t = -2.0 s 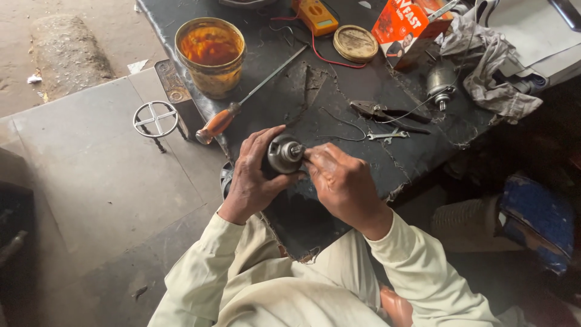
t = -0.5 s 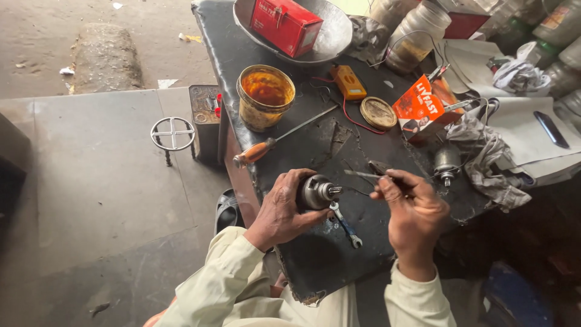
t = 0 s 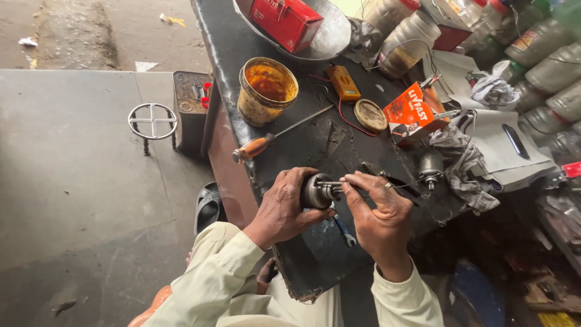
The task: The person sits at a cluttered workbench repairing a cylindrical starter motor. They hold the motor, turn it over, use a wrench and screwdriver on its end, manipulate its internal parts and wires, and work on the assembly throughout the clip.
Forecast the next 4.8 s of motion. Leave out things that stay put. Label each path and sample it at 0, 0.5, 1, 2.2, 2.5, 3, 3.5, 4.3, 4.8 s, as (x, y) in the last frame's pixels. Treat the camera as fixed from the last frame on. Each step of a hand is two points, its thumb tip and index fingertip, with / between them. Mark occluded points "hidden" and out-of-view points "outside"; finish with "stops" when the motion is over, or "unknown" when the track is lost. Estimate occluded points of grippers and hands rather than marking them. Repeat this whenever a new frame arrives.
cylindrical metal starter motor: (317, 192) (316, 193) (317, 193) (327, 198) (329, 198) (330, 200) (330, 201) (327, 192) (317, 190)
long thin metal bolt: (338, 183) (330, 183) (324, 184) (344, 194) (346, 195) (347, 196) (347, 197) hidden hidden
left hand: (331, 216)/(316, 173) (330, 218)/(315, 173) (328, 218)/(317, 173) (329, 226)/(334, 179) (330, 224)/(334, 179) (331, 226)/(337, 181) (331, 227)/(338, 182) (327, 217)/(325, 172) (319, 209)/(318, 177)
right hand: (346, 185)/(349, 175) (334, 185)/(337, 175) (327, 187)/(330, 179) (346, 196)/(349, 190) (345, 197)/(347, 192) (348, 197)/(349, 192) (349, 201)/(352, 194) (329, 212)/(342, 181) (309, 208)/(338, 164)

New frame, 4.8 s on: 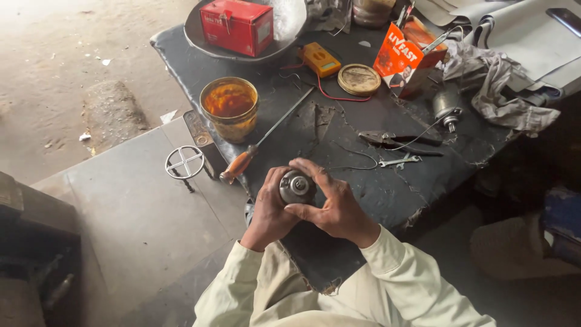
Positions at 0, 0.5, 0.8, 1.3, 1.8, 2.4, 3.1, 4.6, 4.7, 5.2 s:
cylindrical metal starter motor: (297, 187) (297, 183) (297, 180) (298, 184) (294, 189) (273, 180) (272, 180) (274, 177) (277, 177) (279, 181)
left hand: (311, 203)/(298, 172) (307, 197)/(296, 166) (309, 196)/(295, 165) (316, 203)/(298, 165) (307, 207)/(297, 167) (291, 192)/(277, 163) (290, 187)/(275, 162) (296, 190)/(276, 158) stops
right hand: (289, 210)/(303, 156) (291, 204)/(304, 158) (285, 203)/(305, 163) (315, 192)/(317, 176) (316, 199)/(315, 182) (278, 200)/(283, 161) (277, 200)/(281, 161) (291, 176)/(281, 166) (292, 177)/(286, 170) (333, 154)/(334, 146)

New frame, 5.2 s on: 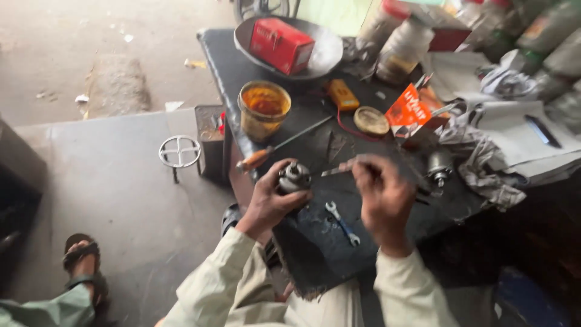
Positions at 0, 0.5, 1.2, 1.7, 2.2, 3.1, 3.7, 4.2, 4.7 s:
cylindrical metal starter motor: (294, 179) (296, 175) (294, 184) (301, 195) (307, 196) (290, 219) (273, 209) (289, 175) (300, 181)
long thin metal bolt: (339, 170) (330, 179) (297, 162) (321, 172) (346, 177) (326, 200) (332, 197) (347, 197) (344, 186)
left hand: (309, 192)/(299, 161) (311, 195)/(302, 163) (307, 204)/(293, 161) (306, 222)/(297, 169) (304, 217)/(280, 174) (292, 249)/(264, 187) (281, 238)/(256, 180) (268, 173)/(295, 168) (270, 172)/(312, 175)
right hand: (356, 165)/(358, 160) (347, 182)/(348, 175) (318, 154)/(319, 149) (338, 169)/(338, 167) (365, 173)/(359, 171) (345, 200)/(346, 196) (349, 203)/(354, 197) (359, 204)/(365, 194) (349, 193)/(357, 187)

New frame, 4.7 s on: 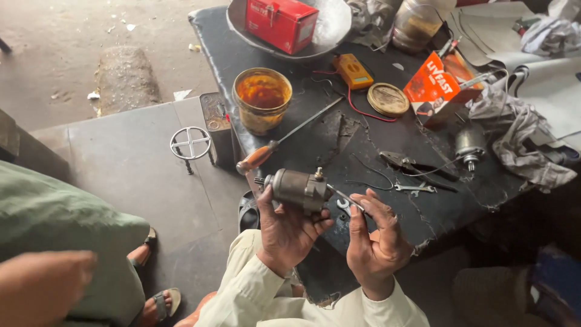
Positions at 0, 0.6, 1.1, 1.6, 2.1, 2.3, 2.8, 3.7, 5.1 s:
cylindrical metal starter motor: (299, 190) (298, 193) (309, 195) (315, 204) (320, 206) (321, 208) (321, 209) (315, 200) (327, 212)
long thin metal bolt: (348, 199) (338, 203) (356, 211) (347, 231) (334, 231) (344, 207) (346, 206) (333, 202) (377, 212)
left hand: (264, 184)/(312, 182) (265, 190)/(315, 185) (289, 196)/(317, 189) (336, 225)/(327, 193) (344, 228)/(331, 195) (347, 229)/(333, 198) (347, 230)/(333, 197) (284, 187)/(327, 200) (344, 234)/(327, 189)
right hand: (354, 206)/(363, 200) (347, 211)/(353, 206) (368, 221)/(379, 217) (360, 238)/(366, 234) (345, 237)/(348, 233) (356, 216)/(361, 211) (355, 211)/(358, 206) (344, 210)/(350, 205) (387, 218)/(409, 214)

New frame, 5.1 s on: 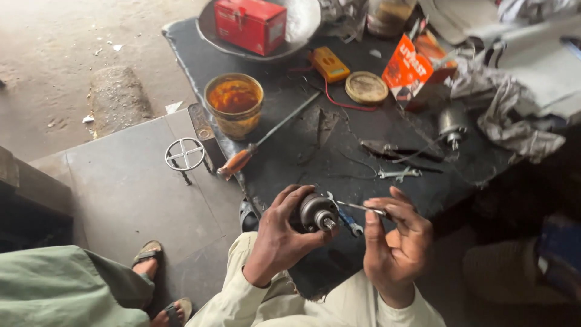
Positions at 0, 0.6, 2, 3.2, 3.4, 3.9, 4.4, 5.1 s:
cylindrical metal starter motor: (314, 213) (309, 216) (313, 224) (314, 225) (314, 227) (314, 229) (317, 231) (319, 232)
long thin metal bolt: (361, 208) (353, 224) (332, 246) (341, 228) (341, 226) (338, 231) (342, 232) (345, 233)
left hand: (333, 234)/(314, 189) (327, 246)/(296, 185) (322, 259)/(300, 192) (314, 221)/(292, 186) (305, 202)/(302, 194) (301, 206)/(301, 184) (304, 208)/(302, 186) (305, 210)/(304, 189)
right hand: (373, 213)/(394, 207) (361, 228)/(371, 220) (330, 249)/(338, 242) (341, 237)/(344, 229) (343, 232)/(346, 226) (338, 238)/(343, 233) (342, 237)/(348, 230) (344, 240)/(347, 233)

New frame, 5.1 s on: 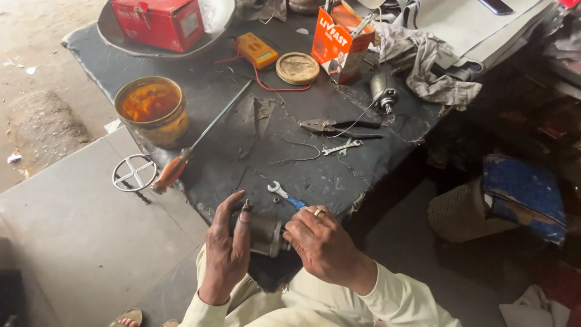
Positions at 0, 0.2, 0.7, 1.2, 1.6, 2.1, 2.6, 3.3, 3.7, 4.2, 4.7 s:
cylindrical metal starter motor: (261, 234) (262, 234) (264, 232) (263, 226) (258, 221) (260, 224) (256, 228) (256, 216) stops
long thin metal bolt: (286, 229) (287, 229) (287, 226) (286, 219) (285, 211) stops
left hand: (243, 215)/(239, 194) (251, 221)/(239, 196) (285, 252)/(245, 196) (280, 238)/(244, 189) (280, 235)/(233, 187) (280, 235)/(230, 185) (276, 234)/(226, 185) (277, 230)/(227, 184) (279, 230)/(230, 182) stops
right hand: (286, 237)/(288, 229) (286, 239)/(291, 227) (288, 232)/(292, 225) (284, 230)/(285, 220) (286, 215)/(287, 214) (287, 211)/(289, 211) (285, 206)/(286, 208) (283, 212)/(285, 210) stops

